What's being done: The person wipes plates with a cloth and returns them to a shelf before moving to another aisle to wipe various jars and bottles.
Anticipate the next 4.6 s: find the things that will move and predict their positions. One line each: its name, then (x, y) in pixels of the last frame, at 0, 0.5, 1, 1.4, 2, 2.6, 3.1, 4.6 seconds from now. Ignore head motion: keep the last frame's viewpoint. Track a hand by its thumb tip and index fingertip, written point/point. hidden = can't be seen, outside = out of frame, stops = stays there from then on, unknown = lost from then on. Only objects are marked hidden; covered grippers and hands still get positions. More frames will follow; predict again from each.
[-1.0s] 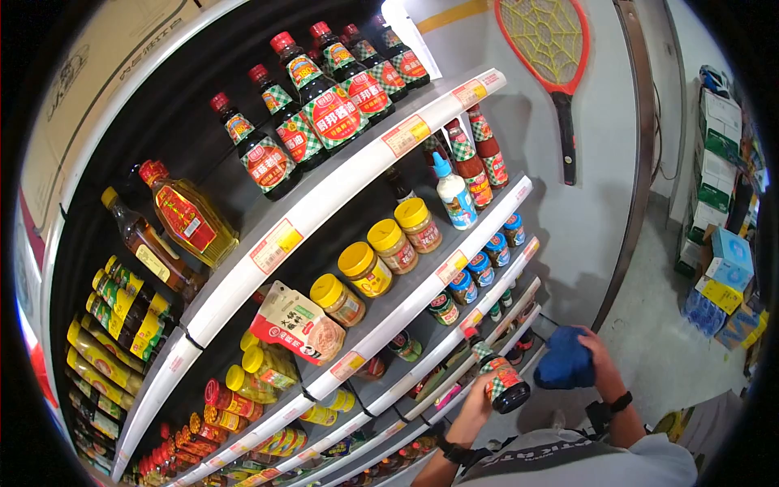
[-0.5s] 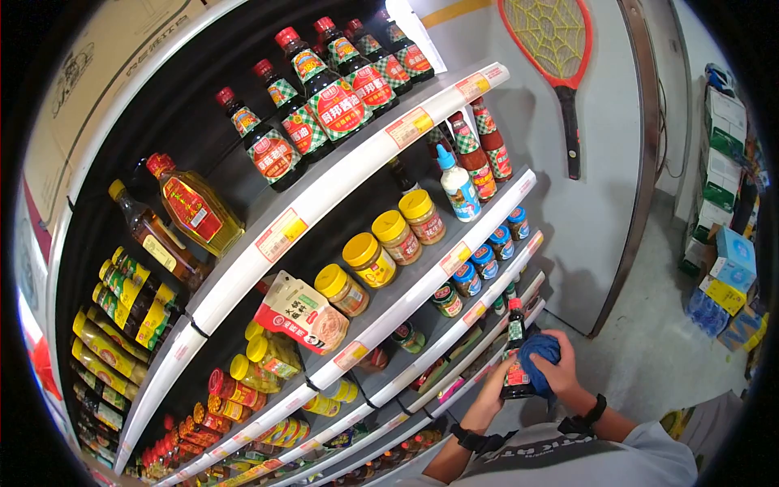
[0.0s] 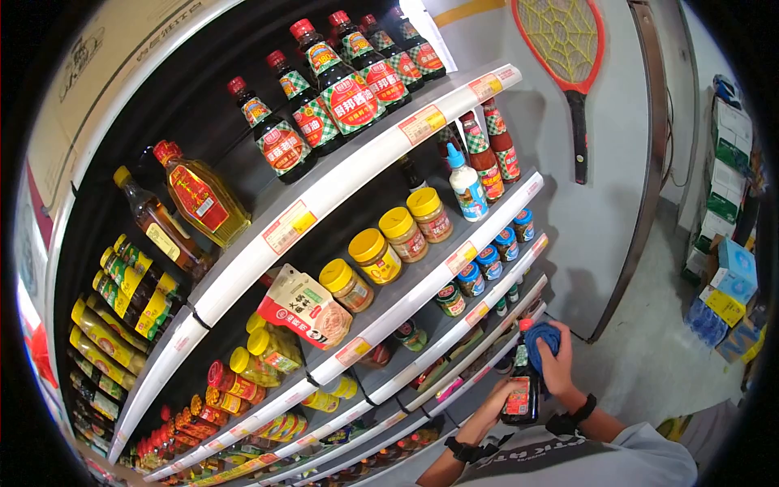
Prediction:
dark soy sauce bottle with red cap: (521, 386) (476, 376) (514, 403) (490, 384) (501, 394) (502, 400) (477, 390) (431, 376)
blue cloth: (542, 345) (512, 390) (535, 360) (519, 374) (519, 376) (521, 379) (523, 412) (574, 398)
left hand: (521, 382)/(530, 382) (464, 366)/(483, 363) (513, 387)/(513, 386) (491, 372)/(483, 365) (486, 366)/(500, 368) (495, 370)/(499, 369) (449, 368)/(467, 368) (437, 373)/(426, 366)
right hand: (540, 342)/(549, 326) (509, 396)/(510, 373) (532, 351)/(540, 336) (517, 376)/(522, 356) (510, 376)/(517, 355) (514, 378)/(520, 360) (512, 385)/(506, 384) (576, 391)/(575, 369)

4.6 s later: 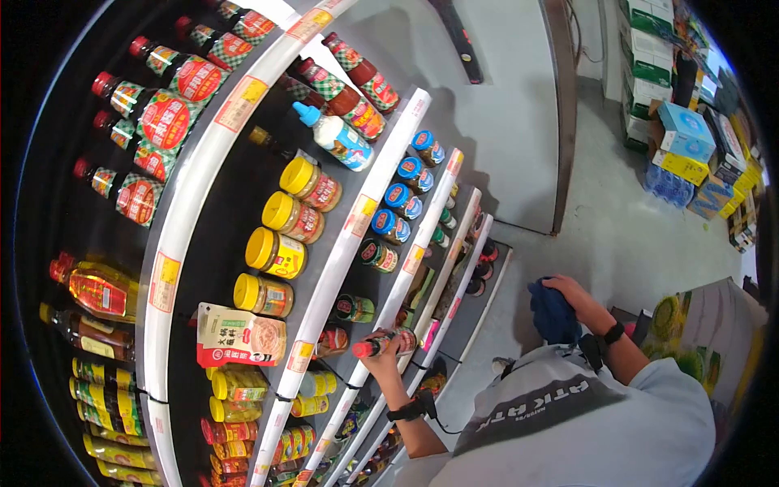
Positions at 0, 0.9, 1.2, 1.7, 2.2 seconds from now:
dark soy sauce bottle with red cap: (391, 343) (489, 355) (493, 349) (496, 327) (502, 324)
blue cloth: (553, 313) (523, 333) (519, 345) (519, 319) (526, 312)
left hand: (396, 338)/(382, 336) (498, 359)/(493, 353) (500, 351)/(497, 345) (498, 325)/(492, 325) (505, 322)/(499, 321)
right hand: (552, 305)/(542, 282) (521, 323)/(518, 321) (521, 330)/(520, 335) (519, 311)/(519, 317) (525, 304)/(524, 310)

